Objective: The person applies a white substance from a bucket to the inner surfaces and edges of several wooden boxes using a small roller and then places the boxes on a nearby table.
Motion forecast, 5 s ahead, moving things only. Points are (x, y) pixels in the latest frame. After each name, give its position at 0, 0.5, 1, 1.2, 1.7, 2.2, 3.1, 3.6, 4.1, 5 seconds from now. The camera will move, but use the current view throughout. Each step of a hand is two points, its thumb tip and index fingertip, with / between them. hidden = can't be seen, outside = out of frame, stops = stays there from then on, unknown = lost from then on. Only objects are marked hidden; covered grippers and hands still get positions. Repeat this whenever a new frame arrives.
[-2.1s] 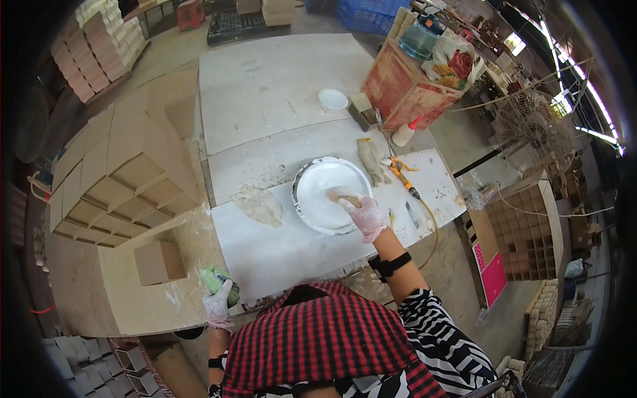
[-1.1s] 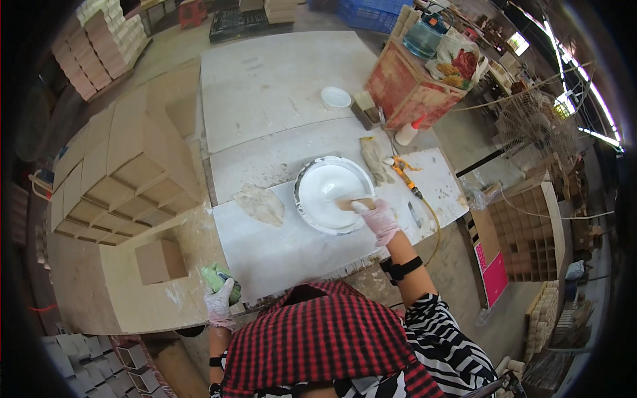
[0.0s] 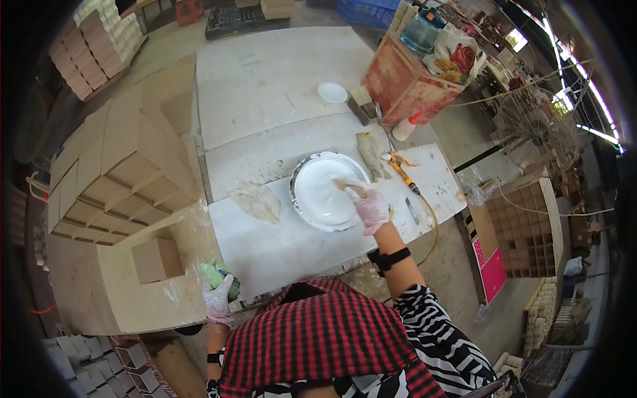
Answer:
wooden-handled paint brush: (348, 187) (348, 204) (351, 189) (353, 200) (346, 186) (337, 206) (330, 199) (360, 211) (351, 181) (369, 182)
left hand: (230, 278)/(221, 268) (229, 278)/(224, 273) (230, 279)/(225, 274) (230, 279)/(224, 273) (231, 278)/(224, 271) (233, 277)/(226, 271) (234, 280)/(228, 274) (235, 282)/(230, 277) (235, 285)/(231, 280) (241, 278)/(235, 273)
right hand: (347, 193)/(346, 185) (346, 204)/(345, 197) (349, 195)/(346, 186) (353, 200)/(350, 193) (344, 193)/(342, 184) (336, 206)/(332, 197) (325, 202)/(320, 191) (363, 210)/(363, 206) (349, 180)/(349, 173) (395, 183)/(392, 179)

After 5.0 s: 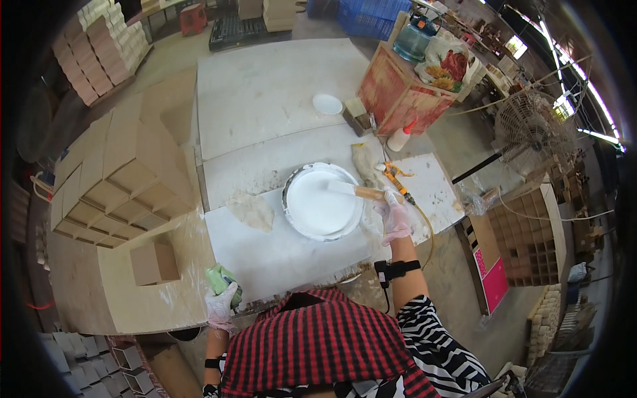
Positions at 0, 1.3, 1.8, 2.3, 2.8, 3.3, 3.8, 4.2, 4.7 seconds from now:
wooden-handled paint brush: (361, 192) (349, 174) stops
green rolled sponge applicator: (223, 283) (230, 285) (306, 266) (286, 249) (289, 233) (319, 245) (328, 277) (304, 272) (285, 275)
left hand: (234, 284)/(229, 279) (242, 286)/(236, 280) (306, 288)/(304, 273) (266, 298)/(267, 286) (257, 308)/(258, 297) (245, 331)/(245, 320) (217, 332)/(219, 323) (180, 302)/(178, 294) (154, 255)/(143, 235)
right hand: (388, 192)/(384, 189) (394, 202)/(380, 202) (303, 275)/(309, 256) (289, 264)/(281, 243) (289, 245)/(291, 224) (321, 260)/(323, 243) (337, 264)/(318, 273) (314, 262)/(297, 265) (293, 259)/(270, 268)

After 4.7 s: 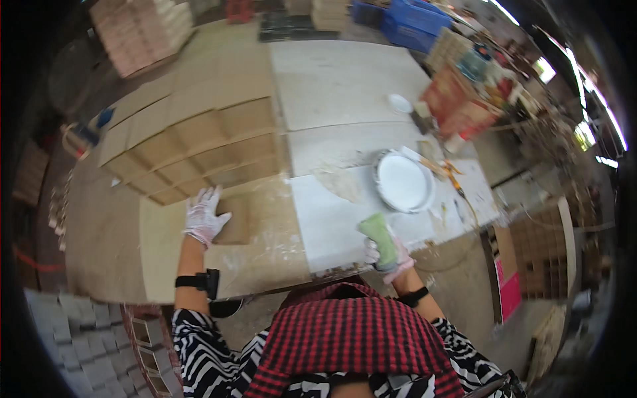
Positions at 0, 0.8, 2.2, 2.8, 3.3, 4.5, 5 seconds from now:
green rolled sponge applicator: (379, 239) (414, 194) (419, 199) (343, 243) (335, 239) (362, 240) (340, 205)
small open wooden box: (229, 219) (331, 220) (339, 223) stops
left hand: (228, 214)/(218, 191) (301, 214)/(305, 211) (315, 225)/(320, 223) (306, 214)/(306, 225) (306, 217)/(310, 231) (309, 214)/(311, 227) (307, 219)/(309, 222)
right hand: (388, 225)/(367, 232) (416, 201)/(418, 187) (416, 191)/(412, 184) (350, 246)/(342, 227) (337, 249)/(326, 231) (364, 248)/(347, 235) (345, 212)/(330, 200)

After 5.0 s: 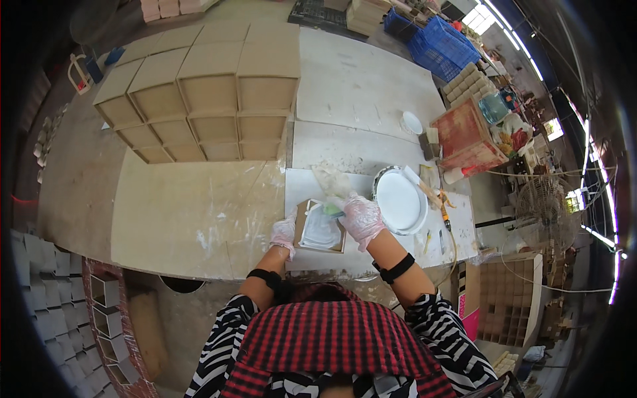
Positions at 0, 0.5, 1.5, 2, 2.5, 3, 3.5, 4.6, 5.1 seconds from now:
green rolled sponge applicator: (334, 207) (344, 209) (350, 232) (341, 252) (355, 257) (357, 230) (330, 211) (326, 234) (356, 222)
small open wooden box: (320, 226) (318, 225) (320, 226) (333, 230) (334, 230) (331, 227) (321, 227) (320, 224) (333, 227)
left hand: (293, 211)/(294, 215) (292, 212)/(292, 216) (294, 204)/(294, 219) (310, 199)/(302, 217) (312, 200)/(305, 212) (304, 196)/(304, 210) (308, 197)/(314, 212) (301, 202)/(304, 217) (304, 203)/(304, 218)
right hand: (338, 215)/(325, 199) (351, 214)/(343, 204) (355, 232)/(350, 226) (346, 257)/(341, 252) (352, 260)/(349, 256) (361, 241)/(356, 232) (333, 215)/(336, 202) (328, 234)/(326, 223) (362, 224)/(357, 215)

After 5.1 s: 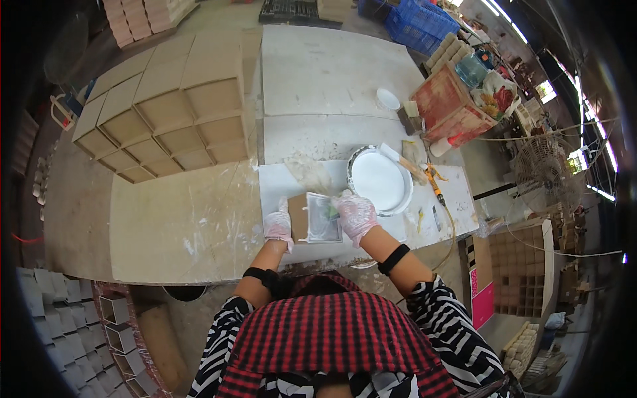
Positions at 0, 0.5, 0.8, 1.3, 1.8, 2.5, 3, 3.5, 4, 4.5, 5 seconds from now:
green rolled sponge applicator: (332, 209) (338, 203) (341, 236) (337, 202) (309, 207) (306, 203) (338, 197) (323, 186) (304, 198) (270, 214) (293, 225)
small open wooden box: (316, 218) (316, 217) (314, 219) (311, 219) (305, 221) (303, 221) (301, 210) (288, 205) (286, 213) (281, 216) (304, 211)
left hand: (282, 197)/(287, 212) (283, 197)/(288, 213) (282, 199)/(287, 212) (278, 198)/(286, 209) (277, 199)/(292, 203) (277, 200)/(282, 214) (281, 197)/(278, 204) (297, 229)/(291, 226) (301, 241)/(292, 239) (285, 249)/(252, 204) (295, 246)/(280, 204)
right hand: (339, 210)/(333, 202) (344, 210)/(340, 200) (347, 239)/(339, 232) (335, 213)/(332, 198) (315, 218)/(305, 206) (308, 212)/(300, 197) (337, 188)/(338, 176) (316, 181)/(315, 168) (305, 206)/(302, 195) (275, 222)/(266, 207) (300, 233)/(284, 222)

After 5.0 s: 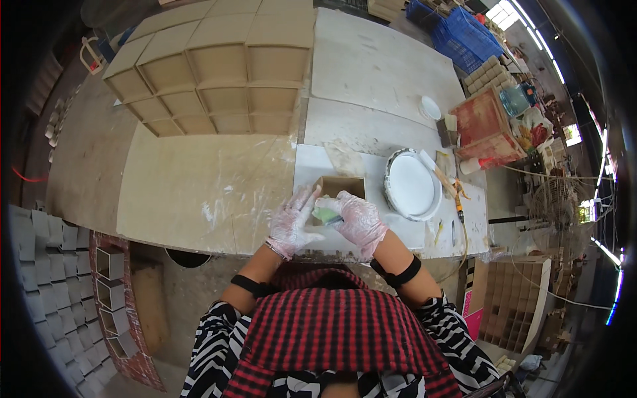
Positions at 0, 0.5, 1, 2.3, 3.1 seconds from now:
green rolled sponge applicator: (327, 212) (347, 222) (356, 201) (340, 180) (415, 206)
left hand: (322, 233)/(317, 187) (325, 227)/(330, 195) (342, 250)/(354, 225) (337, 234)/(348, 217) (328, 199)/(332, 189)
right hand: (333, 221)/(320, 207) (354, 228)/(341, 220) (361, 211)/(349, 198) (350, 181)/(344, 177) (424, 197)/(417, 187)

